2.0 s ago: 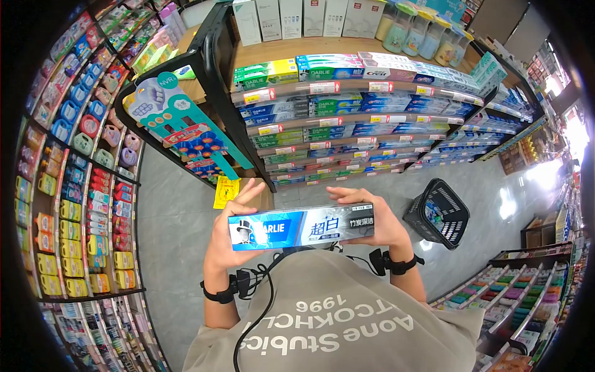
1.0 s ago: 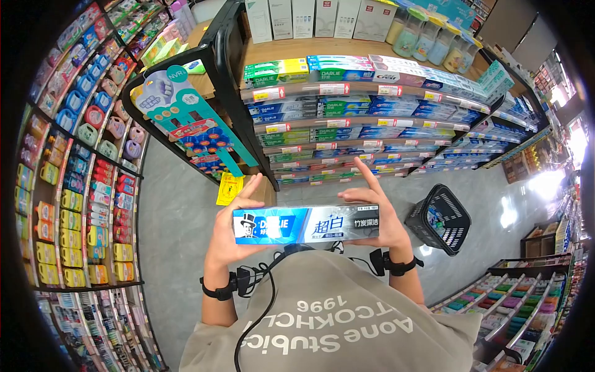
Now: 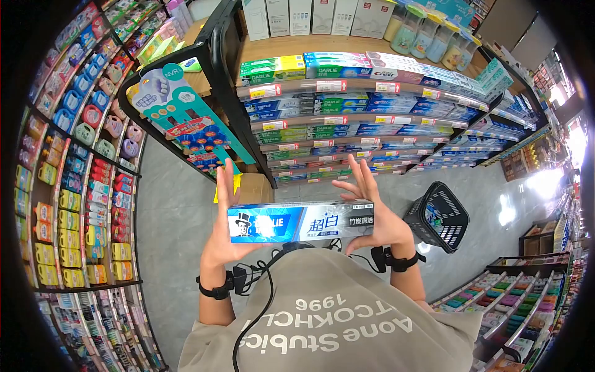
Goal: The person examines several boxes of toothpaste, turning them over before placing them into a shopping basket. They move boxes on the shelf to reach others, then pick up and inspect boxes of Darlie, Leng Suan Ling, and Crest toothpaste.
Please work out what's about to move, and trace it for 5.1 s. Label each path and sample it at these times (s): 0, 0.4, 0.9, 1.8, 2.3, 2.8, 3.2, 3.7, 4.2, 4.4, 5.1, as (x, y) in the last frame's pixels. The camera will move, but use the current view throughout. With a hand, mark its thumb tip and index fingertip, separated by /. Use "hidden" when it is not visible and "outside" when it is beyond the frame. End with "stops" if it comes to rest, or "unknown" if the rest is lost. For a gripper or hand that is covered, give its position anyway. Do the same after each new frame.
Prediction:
blue, white and black Darlie toothpaste box: (301, 223) (294, 222) (295, 221) (296, 224) (293, 219) (290, 217) (296, 211) (303, 200) (346, 204) (332, 209) (309, 201)
left hand: (277, 247)/(218, 166) (269, 245)/(209, 165) (270, 240)/(246, 179) (268, 241)/(251, 210) (265, 235)/(245, 204) (264, 234)/(243, 202) (266, 233)/(249, 205) (271, 215)/(260, 197) (314, 204)/(306, 190) (304, 220)/(299, 191) (271, 224)/(251, 174)
right hand: (348, 258)/(365, 159) (334, 253)/(359, 158) (333, 246)/(341, 169) (335, 246)/(337, 204) (332, 241)/(336, 197) (329, 235)/(335, 193) (332, 228)/(337, 196) (336, 208)/(335, 185) (373, 214)/(375, 209) (359, 230)/(366, 212) (348, 210)/(355, 169)

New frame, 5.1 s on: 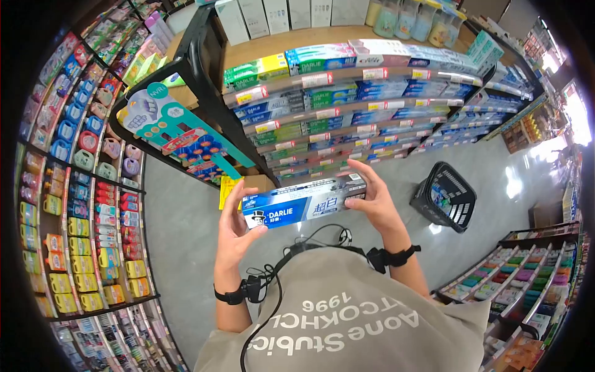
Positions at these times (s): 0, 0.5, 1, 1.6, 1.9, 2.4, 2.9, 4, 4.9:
blue, white and black Darlie toothpaste box: (304, 202) (312, 206) (315, 206) (311, 212) (323, 216) (312, 209) (320, 218) (319, 222) (294, 212)
left hand: (269, 229)/(244, 182) (270, 228)/(254, 200) (258, 223)/(257, 216) (258, 232)/(259, 236) (266, 238)/(272, 243) (280, 232)/(275, 215) (314, 228)/(302, 206) (310, 236)/(291, 230) (276, 231)/(251, 222)
right hand: (345, 206)/(347, 163) (354, 214)/(359, 183) (360, 206)/(371, 193) (356, 198)/(369, 195) (356, 199)/(380, 196) (341, 199)/(340, 181) (316, 223)/(313, 208) (311, 227)/(313, 210) (324, 218)/(322, 199)

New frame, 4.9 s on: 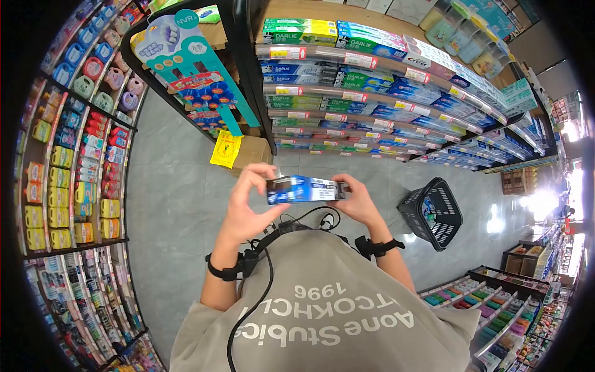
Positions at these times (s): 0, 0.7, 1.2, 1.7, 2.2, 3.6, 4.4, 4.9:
blue, white and black Darlie toothpaste box: (305, 190) (310, 197) (301, 208) (294, 222) (304, 220) (325, 134) (305, 89) (301, 73)
left hand: (285, 206)/(261, 191) (271, 200)/(266, 176) (271, 204)/(271, 185) (270, 208)/(272, 188) (285, 223)/(285, 201) (284, 131)/(276, 125) (273, 101)/(267, 83) (275, 84)/(263, 66)
right hand: (329, 202)/(333, 182) (335, 217)/(352, 173) (317, 225)/(324, 189) (307, 249)/(305, 219) (304, 244)/(312, 203) (369, 145)/(370, 137) (338, 100)/(348, 93) (329, 89)/(343, 79)

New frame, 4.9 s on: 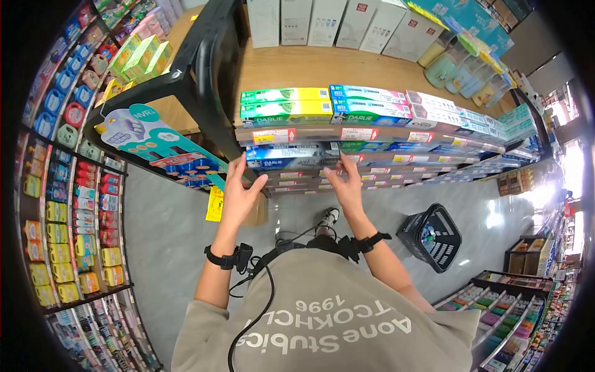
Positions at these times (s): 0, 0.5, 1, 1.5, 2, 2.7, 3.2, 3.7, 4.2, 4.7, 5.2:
blue, white and black Darlie toothpaste box: (292, 156) (293, 151) (292, 149) (297, 148) (294, 148) (300, 149) stops
left hand: (265, 178)/(247, 153) (275, 175)/(243, 146) (276, 171)/(244, 144) (281, 164)/(254, 139) (287, 169)/(270, 142) (298, 186)/(300, 157) (301, 154)/(286, 144) (296, 150)/(286, 145) stops
right hand: (325, 171)/(339, 153) (322, 166)/(337, 144) (319, 162)/(335, 138) (317, 162)/(335, 138) (314, 166)/(338, 140) (308, 170)/(335, 143) (344, 168)/(351, 153) (362, 154)/(368, 139) (351, 148)/(356, 137) (346, 151)/(353, 135) (344, 153)/(350, 136)

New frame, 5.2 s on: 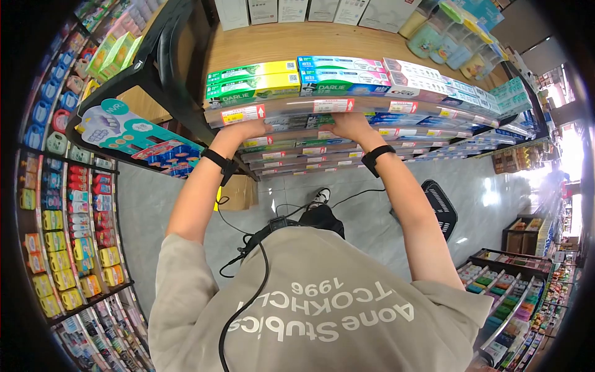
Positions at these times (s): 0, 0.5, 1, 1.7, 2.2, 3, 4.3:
left hand: (271, 128)/(263, 127) (272, 129)/(264, 129) (273, 131)/(262, 129) (273, 131)/(259, 123) (271, 172)/(284, 144) (247, 229)/(245, 228) (418, 205)/(415, 204)
right hand: (323, 127)/(329, 110) (323, 123)/(328, 106) (325, 123)/(332, 106) (325, 127)/(329, 104) (350, 155)/(351, 127) (381, 253)/(383, 249) (439, 256)/(436, 257)

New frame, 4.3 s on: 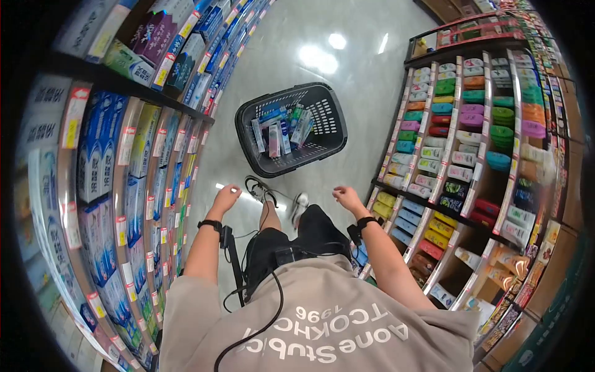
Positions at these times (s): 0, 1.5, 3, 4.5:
white and blue Leng Suan Ling toothpaste box: (302, 127) (310, 125) (276, 370) outside
left hand: (240, 192)/(239, 190) (264, 148)/(249, 147) outside outside
right hand: (332, 193)/(333, 191) (308, 127)/(310, 133) (303, 364)/(279, 353) outside

